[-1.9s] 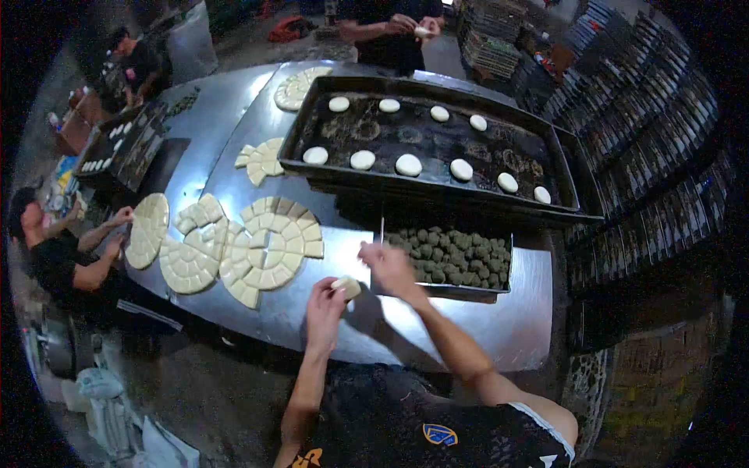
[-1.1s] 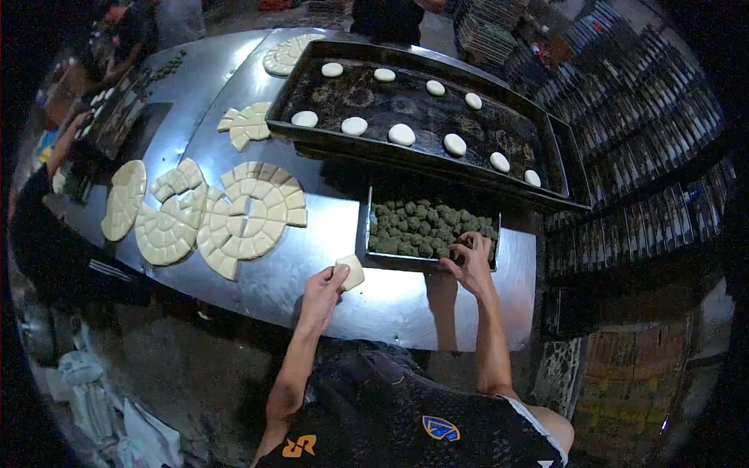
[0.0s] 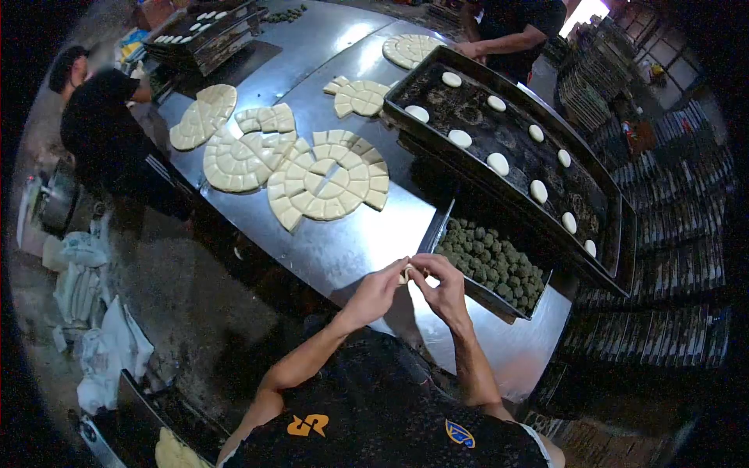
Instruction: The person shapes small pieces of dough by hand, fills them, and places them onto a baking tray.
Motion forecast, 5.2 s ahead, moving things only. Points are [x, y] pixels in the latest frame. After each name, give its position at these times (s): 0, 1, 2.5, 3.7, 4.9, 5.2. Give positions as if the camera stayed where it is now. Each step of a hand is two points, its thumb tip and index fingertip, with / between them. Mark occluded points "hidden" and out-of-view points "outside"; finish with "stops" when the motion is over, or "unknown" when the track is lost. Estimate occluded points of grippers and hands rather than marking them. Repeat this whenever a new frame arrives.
pale dough piece: [405, 274] [381, 256] [419, 225] [436, 94] stops
pale dough piece: [289, 219] [289, 219] [290, 224] [431, 262] [402, 255] [407, 256]
left hand: [400, 274]/[405, 259] [370, 250]/[379, 247] [299, 219]/[286, 219] [425, 266]/[422, 266] [397, 250]/[405, 250] [399, 259]/[401, 246]
right hand: [414, 273]/[413, 259] [384, 257]/[386, 249] [423, 230]/[426, 218] [460, 234]/[454, 246] [406, 268]/[411, 245] [407, 263]/[404, 248]

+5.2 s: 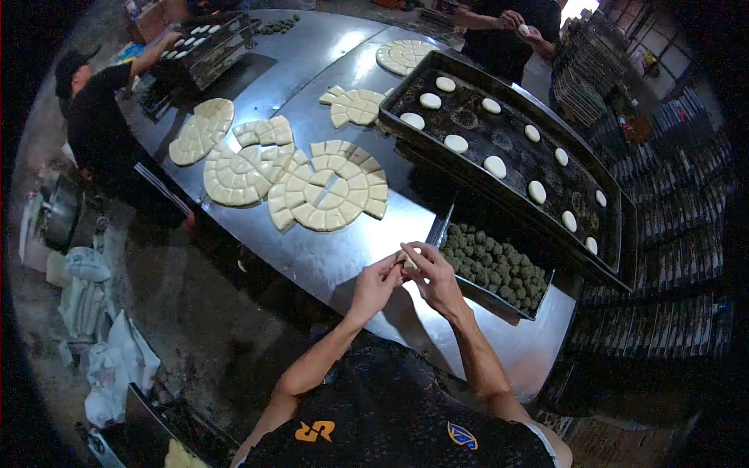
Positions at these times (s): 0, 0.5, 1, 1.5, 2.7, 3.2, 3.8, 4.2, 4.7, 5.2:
pale dough piece: [407, 264] [395, 267] [380, 264] [378, 263] [370, 243] [478, 140] [475, 119] stops
pale dough piece: [283, 219] [283, 219] [283, 219] [283, 219] [284, 219] [301, 260] [345, 276] [314, 250] [399, 274] [383, 263]
pale dough piece: hidden hidden hidden [277, 207] [277, 207] [294, 237] [359, 270] [373, 209] stops
left hand: [400, 267]/[402, 254] [386, 264]/[400, 256] [375, 257]/[381, 253] [368, 255]/[377, 248] [287, 226]/[281, 233] [303, 256]/[299, 248] [349, 266]/[352, 262] [310, 248]/[312, 231] [399, 282]/[400, 272] [381, 258]/[386, 256]
right hand: [408, 271]/[404, 256] [404, 273]/[399, 258] [389, 266]/[390, 255] [382, 268]/[385, 259] [359, 251]/[366, 242] [482, 141]/[486, 132] [360, 286]/[341, 259] [362, 222]/[383, 191] [430, 240]/[413, 265] [489, 241]/[501, 240]

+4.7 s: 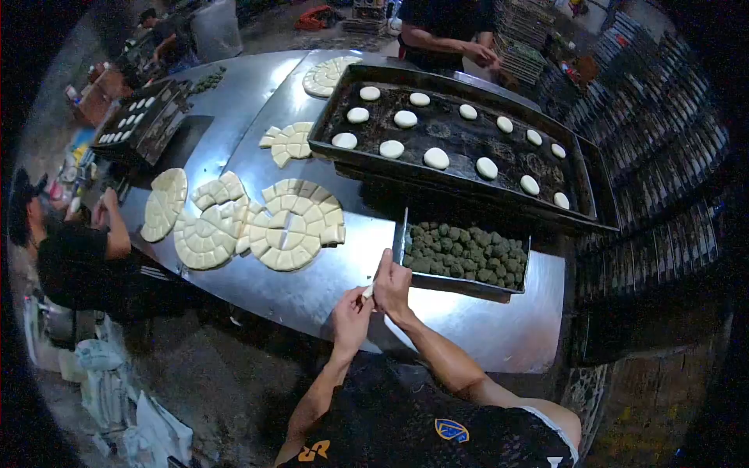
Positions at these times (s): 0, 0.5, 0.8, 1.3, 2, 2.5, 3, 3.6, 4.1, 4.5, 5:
pale dough piece: [367, 291] [350, 286] [361, 280] [362, 281] [354, 288] [345, 289] [334, 297] [333, 293] [353, 300] [333, 281] [377, 281]
green filling ball: hidden [458, 233] [417, 246] [364, 279] [354, 287] hidden hidden hidden hidden hidden hidden
left hand: [371, 299]/[370, 289] [345, 282]/[352, 277] [347, 274]/[360, 273] [356, 279]/[366, 275] [353, 295]/[351, 272] [340, 290]/[344, 281] [321, 290]/[337, 281] [321, 286]/[332, 280] [284, 306]/[281, 299] [267, 309]/[267, 303] [331, 239]/[331, 226]
right hand: [386, 251]/[379, 278] [452, 232]/[463, 227] [410, 251]/[414, 239] [371, 296]/[367, 267] [363, 300]/[353, 280] [354, 298]/[350, 285] [345, 300]/[342, 288] [341, 298]/[337, 287] [347, 298]/[347, 289] [317, 288]/[323, 277] [382, 287]/[381, 273]

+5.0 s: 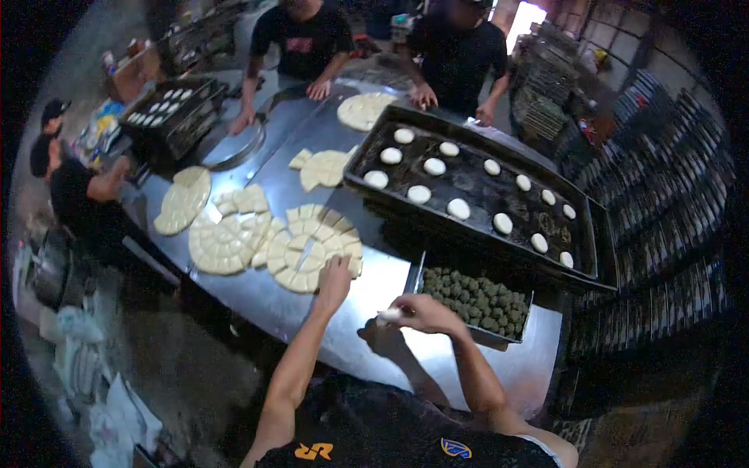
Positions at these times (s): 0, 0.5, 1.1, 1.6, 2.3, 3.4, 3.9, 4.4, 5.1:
pale dough piece: [390, 316] [470, 180] stops
pale dough piece: [348, 268] [343, 290] [406, 329] [386, 314] [379, 311] [380, 328] [352, 329] [336, 330] [330, 337]
green filling ball: hidden hidden hidden [466, 291] [384, 312] hidden hidden hidden hidden
left hand: [349, 270]/[350, 257] [345, 291]/[340, 283] [412, 333]/[409, 321] [379, 309]/[388, 309] [379, 312]/[385, 311] [378, 332]/[380, 310] [345, 325]/[357, 313] [329, 328]/[341, 312] [311, 327]/[330, 316]
right hand: [394, 322]/[394, 309] [471, 183]/[474, 178] [435, 293]/[422, 316] [459, 295]/[467, 287] [392, 325]/[389, 312] [381, 327]/[381, 323] [358, 336]/[352, 324] [346, 334]/[340, 328] [339, 330]/[335, 326]

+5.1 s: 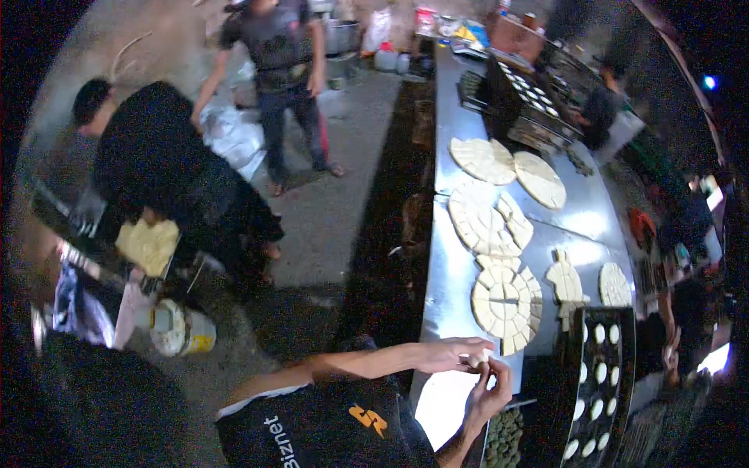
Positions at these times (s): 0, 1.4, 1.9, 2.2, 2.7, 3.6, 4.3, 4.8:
pale dough piece: [479, 362] [492, 372] [484, 367] [469, 373] [478, 354] outside outside outside
left hand: [485, 343]/[493, 354] [498, 362]/[500, 369] [487, 356]/[490, 368] [461, 313]/[462, 313] [471, 314]/[473, 315] [464, 326]/[464, 328] [463, 333]/[461, 332] [493, 354]/[486, 357]
right hand: [486, 366]/[491, 363] [488, 376]/[502, 370] [483, 372]/[489, 368] [491, 363]/[505, 361] [481, 343]/[486, 345] outside outside [483, 394]/[484, 389]

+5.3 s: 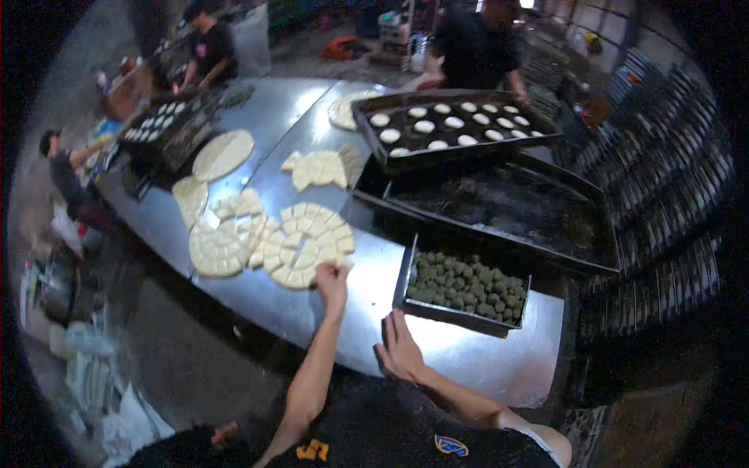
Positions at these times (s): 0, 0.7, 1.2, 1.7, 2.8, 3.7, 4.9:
pale dough piece: [341, 266] [352, 306] [390, 322] [370, 302] [375, 314] [347, 307] [368, 315]
green filling ball: hidden hidden hidden [461, 258] [375, 311] hidden hidden
left hand: [345, 267]/[335, 263] [349, 311]/[347, 301] [384, 317]/[390, 319] [359, 293]/[371, 297] [367, 316]/[369, 299] [337, 300]/[347, 295] [346, 250]/[353, 261]
right hand: [378, 345]/[391, 317] [366, 282]/[357, 300] [402, 290]/[405, 306] [456, 259]/[467, 254] [383, 313]/[379, 300] [351, 310]/[351, 300] [361, 319]/[367, 310]

